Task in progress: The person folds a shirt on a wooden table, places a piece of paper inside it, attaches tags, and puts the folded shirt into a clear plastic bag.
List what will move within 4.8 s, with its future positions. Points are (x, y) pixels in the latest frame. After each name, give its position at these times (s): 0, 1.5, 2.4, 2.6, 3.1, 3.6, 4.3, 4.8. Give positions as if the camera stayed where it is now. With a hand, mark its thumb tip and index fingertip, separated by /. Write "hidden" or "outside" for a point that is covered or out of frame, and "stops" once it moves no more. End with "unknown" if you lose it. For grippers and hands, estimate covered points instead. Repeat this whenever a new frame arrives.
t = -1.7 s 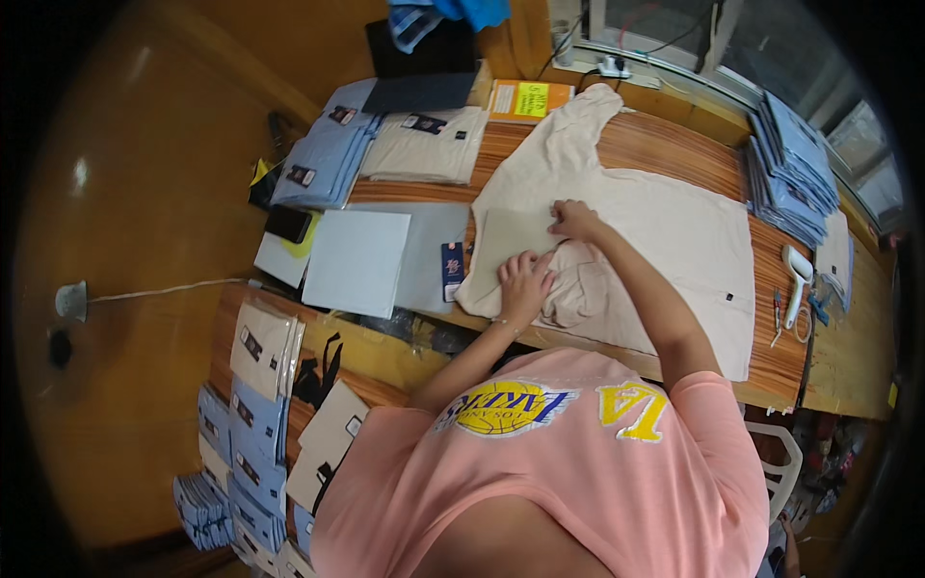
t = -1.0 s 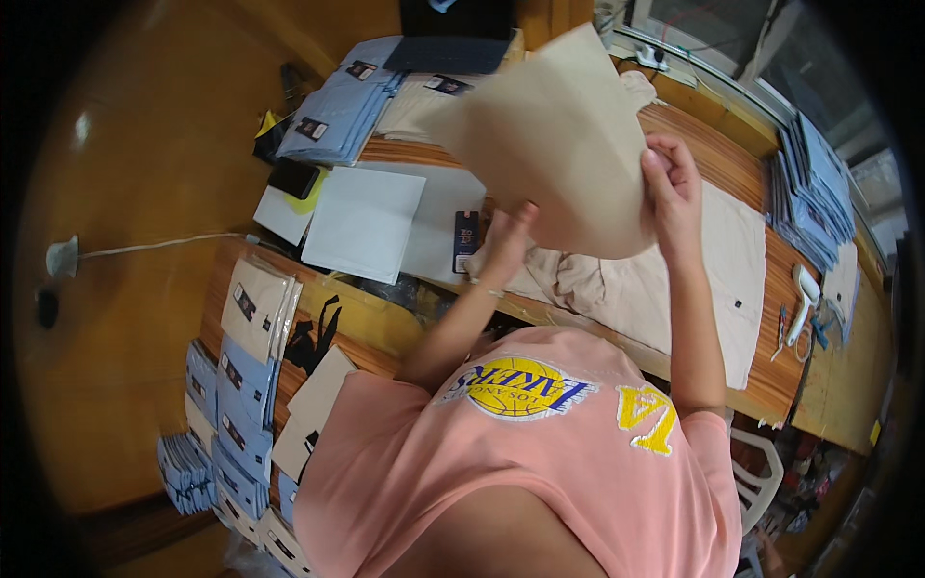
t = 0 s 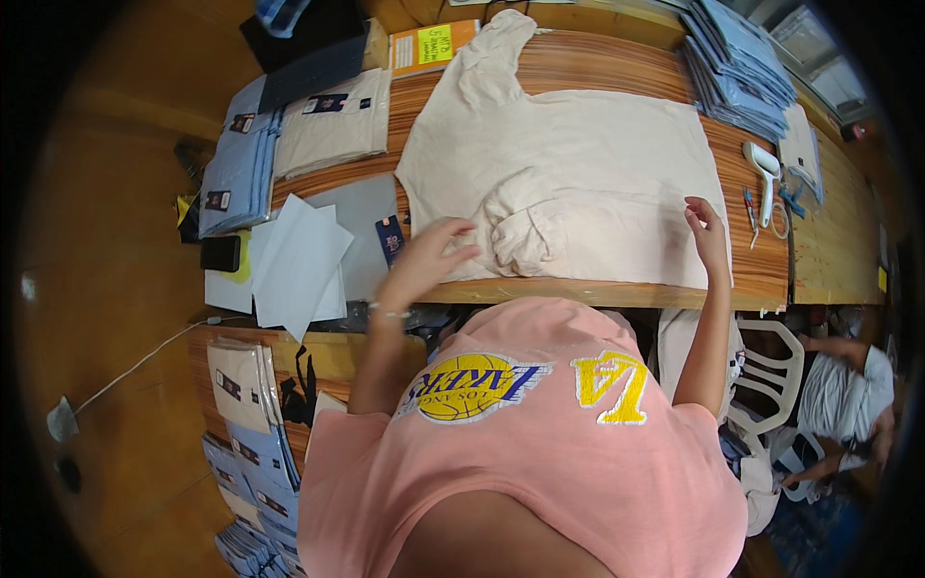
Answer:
beige T-shirt with tag: (556, 181) (597, 120) (601, 163) (594, 174) (551, 187) (568, 182) (575, 191) (564, 183)
left hand: (478, 252)/(472, 229) (428, 34)/(406, 4) (441, 221)/(420, 211) (466, 140)/(450, 119) (495, 133)/(494, 128) (482, 110)/(496, 113) (482, 136)/(493, 130) (452, 148)/(472, 136)
right hand: (687, 211)/(686, 200) (723, 107)/(729, 98) (725, 241)/(733, 228) (677, 171)/(680, 153) (487, 95)/(495, 88) (530, 110)/(512, 91) (530, 116)/(507, 122) (521, 115)/(500, 124)

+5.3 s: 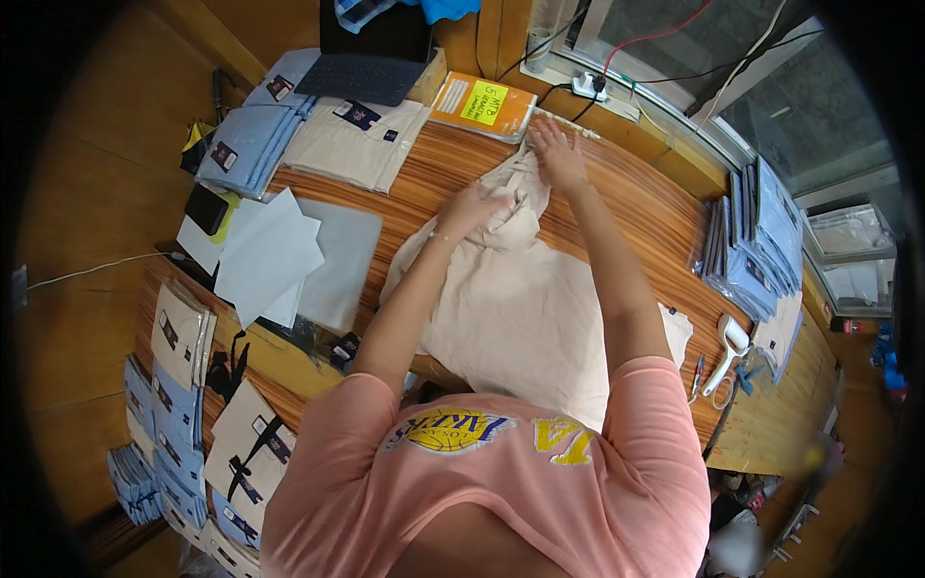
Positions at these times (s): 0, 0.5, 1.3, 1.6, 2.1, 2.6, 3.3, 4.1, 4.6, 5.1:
beige T-shirt with tag: (513, 296) (543, 324) (530, 344) (527, 353) (489, 336) (499, 334) (507, 330) (536, 336) (621, 343) (674, 509)
left hand: (505, 204)/(488, 190) (463, 229)/(456, 212) (427, 353)/(422, 332) (384, 314)/(388, 309) (367, 284)/(367, 280) (575, 372)/(587, 352) (464, 308)/(456, 296) (512, 332)/(508, 314) (625, 314)/(625, 302) (703, 496)/(700, 491)
right hand: (547, 157)/(537, 130) (633, 291)/(622, 282) (649, 379)/(658, 371) (645, 373)/(655, 345) (505, 326)/(501, 305) (554, 342)/(557, 316) (576, 330)/(559, 329) (594, 347)/(581, 328) (624, 471)/(636, 464) (523, 527)/(525, 525)

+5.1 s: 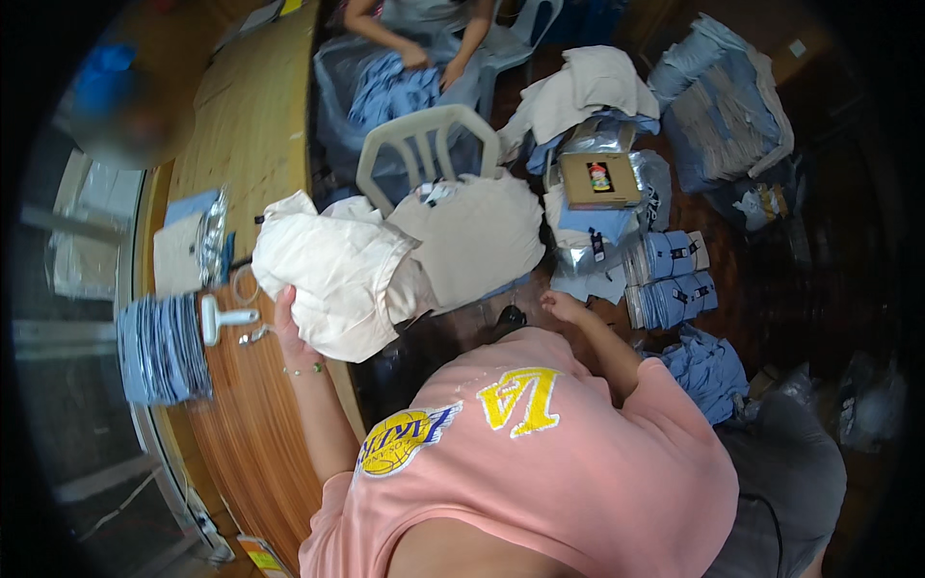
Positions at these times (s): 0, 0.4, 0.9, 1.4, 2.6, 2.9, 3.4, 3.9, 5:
beige T-shirt with tag: (340, 275) (491, 104) (579, 72) (601, 82) (582, 87) (591, 77) (592, 72) (582, 79) (579, 82)
left hand: (286, 289)/(303, 260) (451, 61)/(477, 64) (580, 39)/(585, 51) (599, 77)/(597, 58) (521, 198)/(519, 193) (465, 268)/(462, 263) (449, 319)/(449, 314) (466, 333)/(463, 332) (466, 326)/(455, 327)
right hand: (542, 306)/(540, 301) (593, 298)/(592, 296) (605, 371)/(602, 373) (643, 301)/(640, 304) (581, 116)/(587, 117) (615, 110)/(613, 108) (615, 70)/(608, 62) (598, 59)/(603, 59) (597, 63)/(598, 51)

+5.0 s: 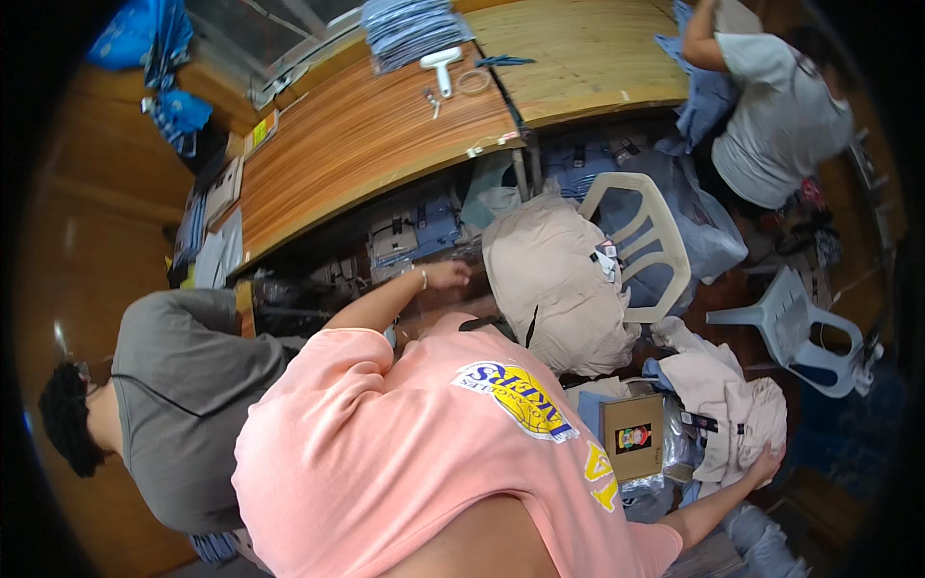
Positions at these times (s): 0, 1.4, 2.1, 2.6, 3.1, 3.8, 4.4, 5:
roll of masking tape: (474, 81) (547, 150) (569, 207) (578, 229) (542, 202) (432, 142) (418, 137) (412, 136)
small thread snips: (432, 101) (432, 101) (432, 101) (432, 101) (432, 101) (432, 101) (441, 95) (424, 118)
left hand: (468, 284)/(471, 276) (466, 106)/(473, 93) (507, 143)/(527, 133) (531, 179)/(539, 174) (485, 165)/(479, 160) (392, 97)/(387, 100) (405, 130)/(397, 109) (406, 122)/(404, 100)
right hand: (770, 442)/(784, 444) (528, 116)/(521, 114) (571, 182)/(555, 171) (598, 217)/(578, 209) (556, 194)/(546, 188) (405, 145)/(418, 145) (441, 109)/(449, 99) (422, 123)/(437, 125)

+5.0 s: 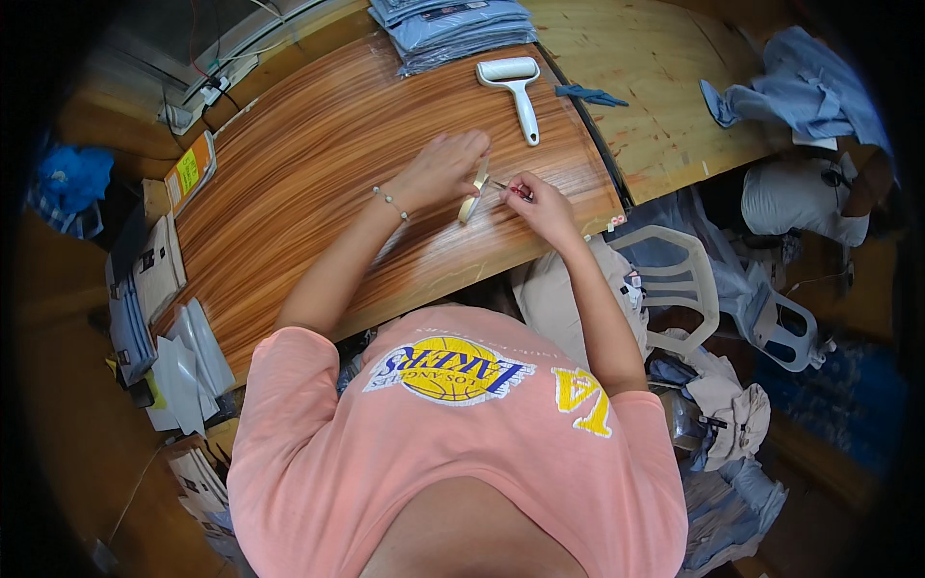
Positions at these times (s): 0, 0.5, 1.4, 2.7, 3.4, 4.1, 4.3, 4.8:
roll of masking tape: (473, 199) (473, 188) (496, 127) stops
strip of masking tape: hidden (473, 145) hidden (748, 434) (742, 412) (737, 412) (738, 412) hidden
left hand: (479, 188)/(481, 155) (475, 186)/(472, 140) (542, 224)/(541, 216) (755, 429)/(754, 422) (746, 410)/(748, 399) (741, 410)/(742, 398) (740, 404)/(742, 394) (636, 337)/(631, 322)
right hand: (505, 193)/(516, 190) (492, 195)/(501, 192) (561, 219)/(573, 204) (744, 440)/(744, 437) (742, 418)/(741, 422) (736, 419)/(736, 424) (737, 418)/(737, 424) (692, 455)/(691, 455)

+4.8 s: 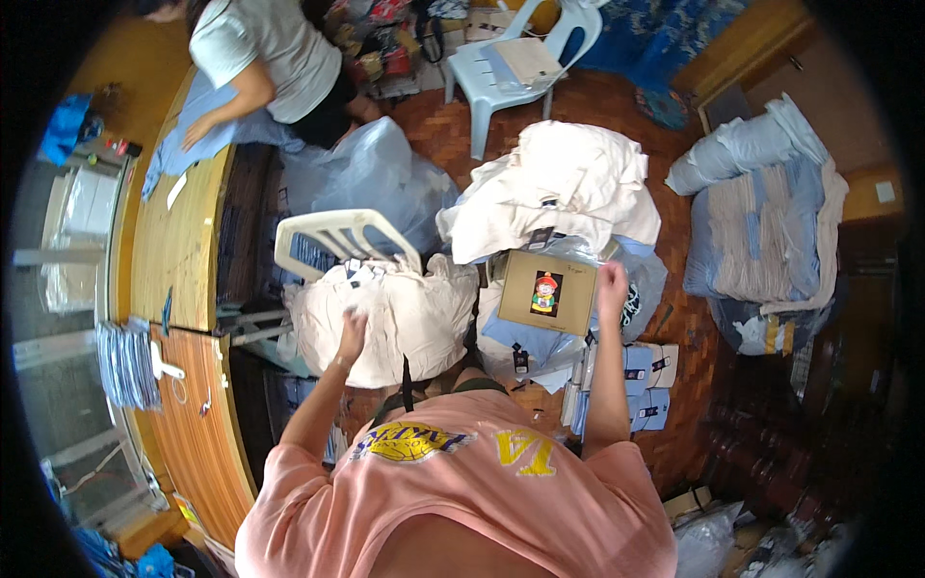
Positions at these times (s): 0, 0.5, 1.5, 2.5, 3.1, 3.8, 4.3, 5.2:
small thread snips: (207, 400) (207, 400) (207, 400) (207, 400) (201, 388) (195, 363) stops
beige T-shirt with tag: (387, 318) (387, 318) (393, 335) (374, 348) (296, 365) (223, 448) (191, 534) (196, 521)
left hand: (369, 313)/(361, 307) (327, 405)/(327, 402) (322, 336)/(325, 330) (308, 374)/(311, 368) (223, 373)/(204, 372) (197, 495)/(193, 483) outside (210, 544)/(208, 550)
right hand: (601, 270)/(601, 271) (483, 368)/(485, 368) (447, 316)/(449, 309) (425, 378)/(427, 359) (273, 387)/(267, 382) (182, 444)/(163, 432) (116, 461)/(113, 453) (218, 525)/(213, 520)

